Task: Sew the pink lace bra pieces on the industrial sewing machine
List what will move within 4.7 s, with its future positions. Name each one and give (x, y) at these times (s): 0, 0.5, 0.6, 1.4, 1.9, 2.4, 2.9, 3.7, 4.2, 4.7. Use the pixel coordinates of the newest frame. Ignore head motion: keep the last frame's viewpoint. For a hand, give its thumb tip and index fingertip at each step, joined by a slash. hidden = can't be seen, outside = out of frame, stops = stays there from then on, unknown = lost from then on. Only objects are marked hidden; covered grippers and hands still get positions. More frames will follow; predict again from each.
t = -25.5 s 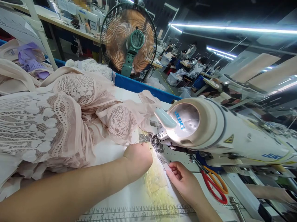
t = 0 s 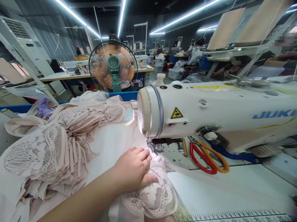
pink lace bra piece: (146, 188) (147, 185) (146, 185) (143, 188) (138, 194) (135, 185) (130, 188) (131, 195) outside outside
left hand: (158, 181)/(153, 157) (156, 174)/(151, 153) (155, 172)/(149, 151) (136, 184)/(141, 177) (157, 183)/(151, 157) (148, 170)/(147, 149) (149, 167)/(145, 153) (147, 159)/(144, 143) outside/(125, 206) (124, 221)/(126, 181)

